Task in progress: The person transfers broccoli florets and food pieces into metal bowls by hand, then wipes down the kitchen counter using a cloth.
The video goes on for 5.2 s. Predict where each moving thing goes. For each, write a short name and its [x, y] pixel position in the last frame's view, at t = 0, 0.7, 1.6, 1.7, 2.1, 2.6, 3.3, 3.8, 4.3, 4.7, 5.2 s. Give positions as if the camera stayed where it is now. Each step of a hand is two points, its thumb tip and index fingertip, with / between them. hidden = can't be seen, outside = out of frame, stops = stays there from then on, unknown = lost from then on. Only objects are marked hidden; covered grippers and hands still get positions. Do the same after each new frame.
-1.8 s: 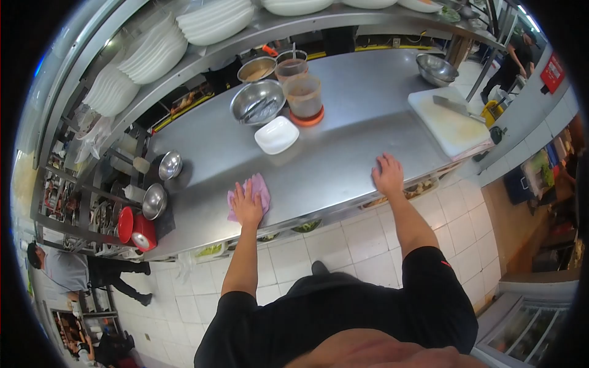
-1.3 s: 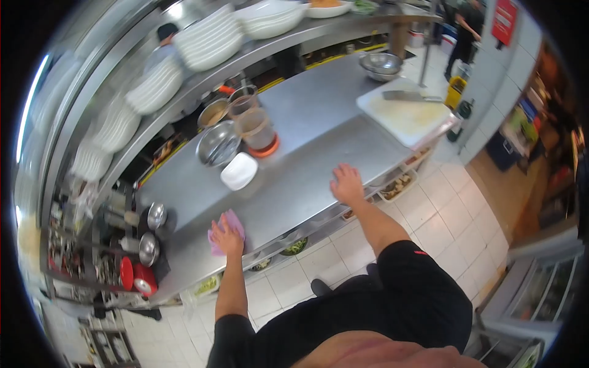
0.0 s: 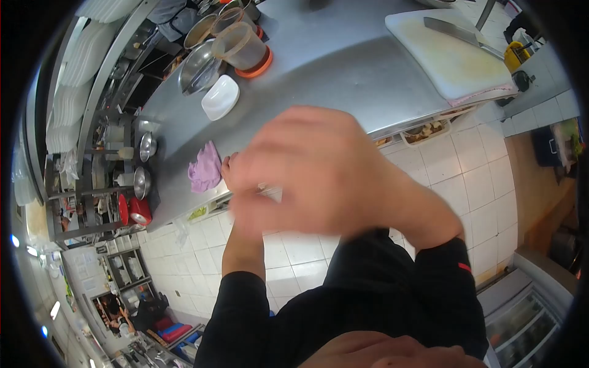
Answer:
left hand: [242, 160]/[234, 154] [242, 162]/[233, 156] [238, 166]/[231, 160] [239, 167]/[231, 160] [238, 167]/[230, 161] [248, 164]/[243, 160] [288, 151]/[288, 154] [268, 179]/[271, 182] [365, 147]/[359, 147] [296, 147]/[297, 151] [298, 137]/[294, 137]
right hand: [261, 191]/[259, 190] [342, 94]/[346, 78] [337, 111]/[340, 99] [337, 119]/[341, 105] [339, 123]/[341, 107] [340, 121]/[343, 112] [343, 114]/[345, 112] [307, 146]/[309, 140] [380, 111]/[385, 110] [343, 130]/[341, 127] [356, 120]/[359, 119]

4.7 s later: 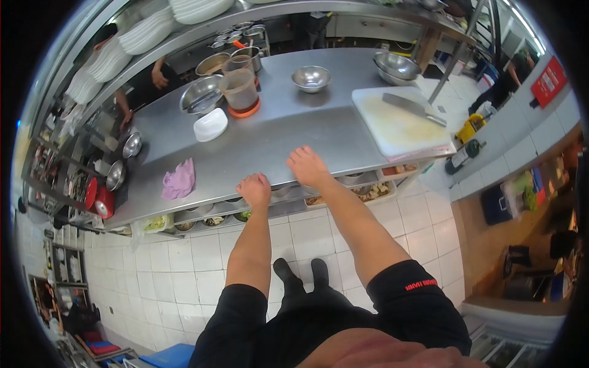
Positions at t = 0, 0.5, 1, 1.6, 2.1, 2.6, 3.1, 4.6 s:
pink cloth: [179, 180] [179, 180] [223, 157] [267, 165] [254, 186] [318, 149] [307, 150] [260, 238]
shallow steel bowl: [311, 78] [311, 78] [311, 78] [311, 78] [311, 78] [311, 78] [311, 78] [228, 178]
left hand: [261, 174]/[261, 178] [266, 165]/[262, 165] [230, 162]/[222, 150] [255, 172]/[260, 161] [250, 195]/[250, 186] [317, 154]/[309, 139] [300, 94]/[292, 100] [202, 181]/[203, 171]
right hand: [299, 165]/[298, 163] [310, 160]/[312, 160] [361, 287]/[363, 287] [359, 279]/[360, 280] [365, 262]/[367, 264] [400, 263]/[399, 264] [377, 261]/[375, 260] [257, 234]/[251, 225]

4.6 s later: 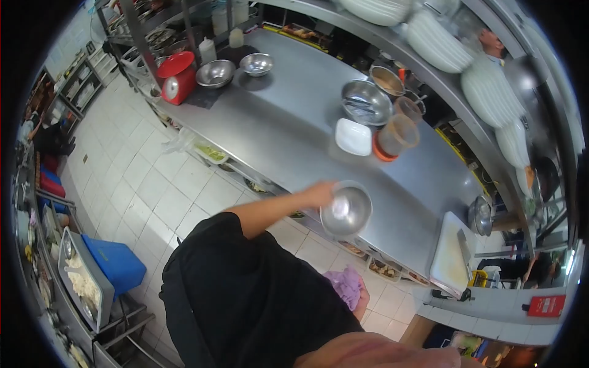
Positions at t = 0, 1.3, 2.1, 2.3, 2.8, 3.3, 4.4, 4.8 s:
pink cloth: [345, 286] [316, 163] [271, 153] [305, 165] [393, 201] stops
shallow steel bowl: [346, 210] [216, 74] stops
left hand: [334, 201]/[338, 188] [207, 124]/[210, 126] [142, 170]/[139, 163] [120, 244]/[118, 236] outside [213, 355]/[224, 354] [128, 328]/[127, 326] [171, 334]/[170, 331]
right hand: [350, 285]/[346, 272] [297, 150]/[305, 135] [250, 157]/[248, 145] [343, 192]/[355, 186] [276, 329]/[280, 327] [279, 308]/[281, 307] [193, 326]/[202, 324] [236, 339]/[241, 337]

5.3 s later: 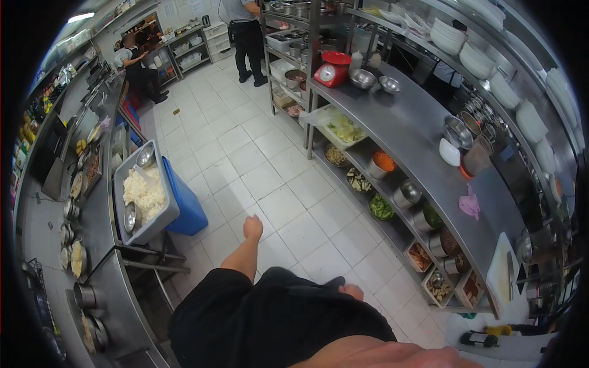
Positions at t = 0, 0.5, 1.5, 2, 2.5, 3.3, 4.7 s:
pink cloth: [469, 203] [469, 203] [469, 203] [469, 203] [469, 203] [469, 203] [420, 137]
left hand: [259, 214]/[256, 219] [410, 219]/[407, 211] [365, 149]/[357, 151] [429, 195]/[427, 185] [376, 143]/[368, 146] [286, 257]/[280, 256] [388, 129]/[372, 123]
right hand: [342, 287]/[343, 288] [425, 249]/[421, 254] [418, 186]/[418, 192] [438, 207]/[435, 211] [410, 183]/[409, 186] [450, 230]/[444, 226] [421, 136]/[418, 131]

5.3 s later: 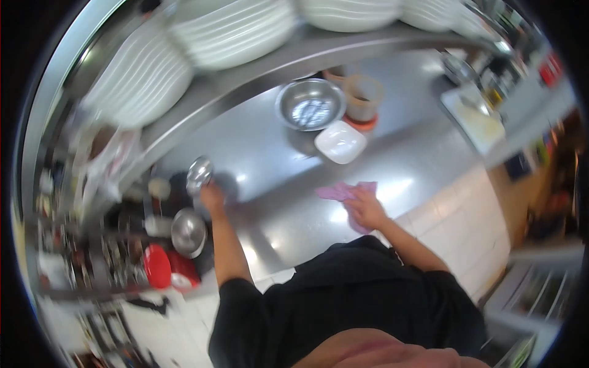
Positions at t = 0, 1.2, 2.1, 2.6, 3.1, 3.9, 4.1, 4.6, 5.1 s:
pink cloth: [352, 199] [457, 155] stops
small deep steel bowl: [200, 175] [189, 183] stops
left hand: [212, 182]/[208, 183] [333, 214]/[321, 210] [356, 218]/[347, 213] stops
right hand: [355, 208]/[348, 200] [458, 156]/[457, 150] [465, 157]/[464, 150] stops

